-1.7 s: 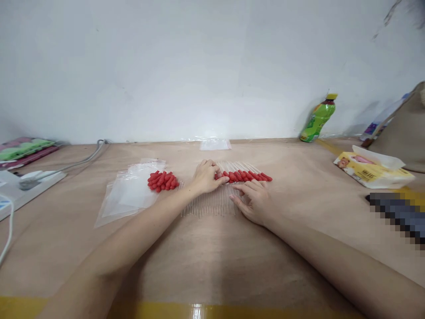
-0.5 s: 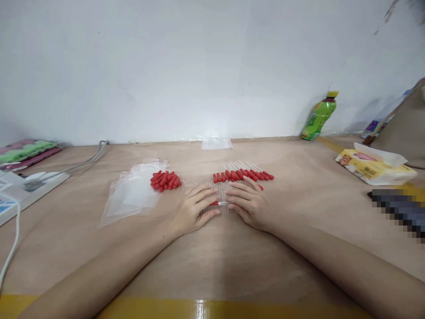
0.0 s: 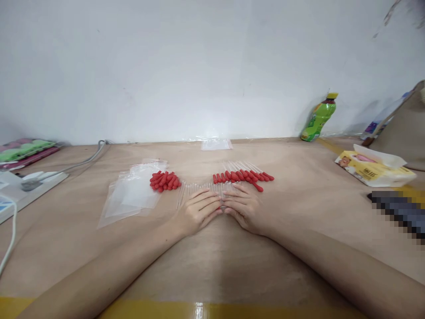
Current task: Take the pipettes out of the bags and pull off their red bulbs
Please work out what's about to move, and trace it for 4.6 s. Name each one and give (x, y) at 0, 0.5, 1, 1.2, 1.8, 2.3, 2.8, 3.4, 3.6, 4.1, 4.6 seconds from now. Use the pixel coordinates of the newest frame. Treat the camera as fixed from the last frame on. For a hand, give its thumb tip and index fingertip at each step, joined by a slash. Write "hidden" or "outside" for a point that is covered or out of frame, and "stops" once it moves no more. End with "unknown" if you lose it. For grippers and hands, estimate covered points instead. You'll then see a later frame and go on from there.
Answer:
red rubber bulb: (214, 207) (214, 210) (215, 212) (211, 212) (161, 166) (161, 176) hidden hidden hidden hidden hidden
clear glass pipette tube: (224, 207) (224, 209) (223, 211) (224, 212) (242, 185) (236, 199) hidden hidden hidden hidden hidden
red rubber bulb: (215, 179) (215, 179) (215, 179) (215, 179) (215, 179) (215, 179) (215, 176) (204, 189) (212, 201) (219, 207) hidden
clear glass pipette tube: hidden hidden hidden hidden hidden hidden hidden (223, 184) (229, 200) (226, 206) (226, 208)
left hand: (219, 211)/(224, 205) (218, 210)/(223, 208) (215, 212)/(220, 212) (208, 211)/(213, 211) (162, 171)/(159, 166) (172, 172)/(172, 172) (220, 180)/(211, 182) (201, 191)/(199, 190) (207, 203)/(207, 201) (221, 211)/(226, 204) (221, 211)/(227, 208)
right hand: (227, 210)/(220, 207) (227, 211)/(224, 213) (231, 214)/(225, 213) (237, 212)/(229, 210) (248, 190)/(244, 186) (237, 197)/(238, 192) (236, 196)/(237, 191) (239, 196)/(237, 177) (233, 207)/(228, 189) (231, 208)/(224, 204) (230, 212)/(224, 213)

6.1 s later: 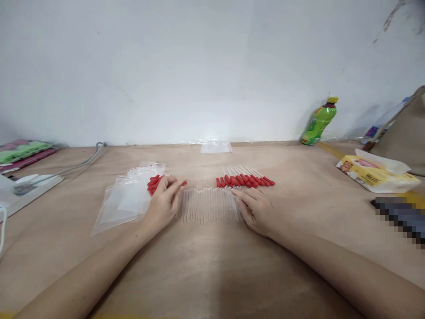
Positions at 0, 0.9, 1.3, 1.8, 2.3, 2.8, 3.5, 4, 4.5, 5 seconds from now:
red rubber bulb: (184, 183) (159, 175) (160, 174) (155, 176) hidden hidden hidden hidden hidden hidden
clear glass pipette tube: (236, 195) (233, 205) hidden hidden hidden hidden hidden hidden hidden hidden
red rubber bulb: (218, 183) (218, 183) (218, 183) (218, 183) (219, 181) (209, 180) (214, 208) (219, 212) (217, 214) (191, 189)
clear glass pipette tube: hidden hidden hidden hidden hidden (219, 165) (226, 208) (225, 211) (226, 214) (232, 198)
left hand: (181, 189)/(187, 180) (159, 173)/(155, 176) (160, 173)/(156, 174) (165, 172)/(161, 175) (221, 183)/(213, 187) (208, 184)/(205, 187) (215, 213)/(219, 202) (219, 214)/(223, 209) (216, 215)/(221, 213) (189, 191)/(192, 187)
right hand: (240, 201)/(233, 195) (220, 216)/(221, 204) (220, 215)/(222, 204) (224, 211)/(226, 203) (245, 195)/(246, 200) (247, 193)/(244, 180) (233, 209)/(227, 206) (230, 213)/(225, 210) (234, 217)/(228, 217) (239, 202)/(234, 197)

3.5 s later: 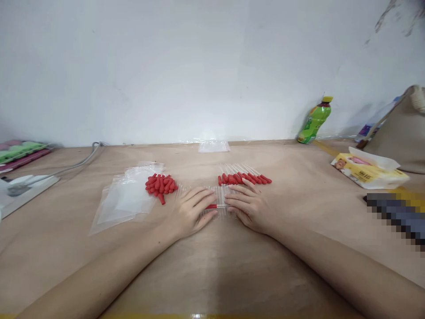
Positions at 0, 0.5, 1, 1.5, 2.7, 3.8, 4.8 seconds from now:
red rubber bulb: (212, 206) (216, 210) (215, 212) (188, 187) (155, 177) hidden hidden
clear glass pipette tube: (224, 206) (223, 209) (223, 212) (229, 196) (227, 203) hidden hidden
red rubber bulb: hidden hidden hidden (268, 180) (268, 180) hidden (234, 205)
left hand: (213, 211)/(216, 201) (216, 212)/(220, 207) (214, 213)/(218, 211) (187, 189)/(190, 186) (168, 177)/(164, 177) (178, 186)/(181, 184) (215, 212)/(220, 202)
right hand: (230, 207)/(225, 204) (227, 211)/(222, 208) (231, 215)/(225, 215) (236, 200)/(231, 195) (214, 213)/(217, 199) (234, 182)/(238, 181) (239, 206)/(234, 202)

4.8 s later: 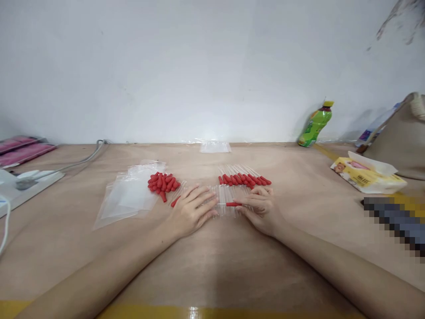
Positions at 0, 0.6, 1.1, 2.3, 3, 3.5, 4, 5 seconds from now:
red rubber bulb: (233, 205) (225, 210) (227, 213) (260, 188) hidden hidden hidden (260, 191)
clear glass pipette tube: (220, 205) (219, 209) (217, 212) (187, 193) hidden hidden hidden hidden
red rubber bulb: (267, 182) (267, 182) (267, 182) (267, 182) (255, 182) (247, 183) (231, 209) (226, 215)
clear glass pipette tube: hidden hidden hidden hidden hidden (233, 177) (218, 209) (219, 215)
left hand: (215, 210)/(220, 201) (215, 211)/(217, 209) (212, 212)/(216, 213) (202, 217)/(206, 200) (197, 217)/(207, 198) (195, 203)/(206, 190) (213, 212)/(217, 206) (214, 216)/(219, 213)
right hand: (238, 205)/(234, 202) (227, 212)/(223, 210) (230, 215)/(225, 213) (258, 187)/(259, 190) (249, 179)/(248, 179) (248, 187)/(244, 182) (234, 215)/(229, 206) (230, 219)/(222, 212)

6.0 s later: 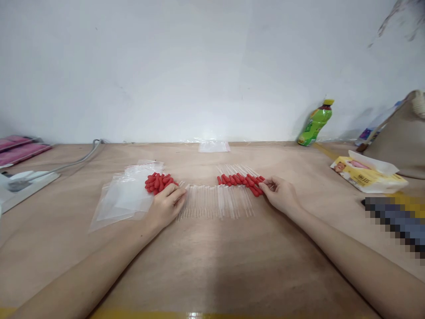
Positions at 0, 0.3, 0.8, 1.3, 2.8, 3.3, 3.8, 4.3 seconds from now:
red rubber bulb: hidden hidden (263, 181) (243, 170) (226, 205) (227, 206) (259, 180) (259, 189)
clear glass pipette tube: hidden hidden hidden (234, 163) (217, 205) (216, 205) (191, 184) (188, 197)
left hand: (184, 194)/(188, 193) (191, 204)/(191, 195) (195, 222)/(203, 195) (192, 200)/(201, 186) (212, 205)/(218, 205) (207, 205)/(213, 205) (188, 189)/(192, 188) (194, 202)/(196, 200)
right hand: (260, 183)/(262, 187) (261, 184)/(260, 187) (251, 180)/(253, 179) (244, 170)/(244, 172) (226, 206)/(221, 205) (231, 207)/(225, 206) (258, 179)/(258, 177) (251, 191)/(253, 192)

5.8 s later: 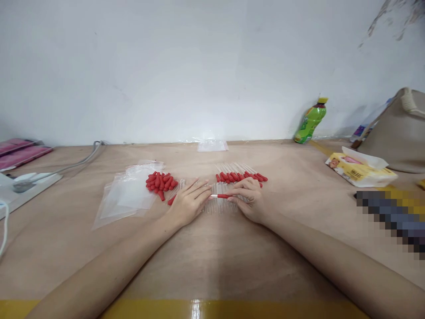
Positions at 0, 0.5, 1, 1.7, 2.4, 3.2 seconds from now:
red rubber bulb: (224, 196) (221, 203) (223, 206) (249, 176) (254, 179) hidden
clear glass pipette tube: (212, 196) (216, 203) (216, 205) (188, 176) (186, 189) hidden
left hand: (211, 197)/(215, 192) (213, 204)/(218, 200) (211, 205)/(216, 203) (181, 185)/(188, 178) (193, 196)/(191, 192) (201, 213)/(207, 191)
right hand: (229, 198)/(226, 195) (221, 203)/(219, 201) (225, 204)/(220, 203) (252, 177)/(249, 175) (253, 182)/(254, 184) (254, 173)/(254, 176)

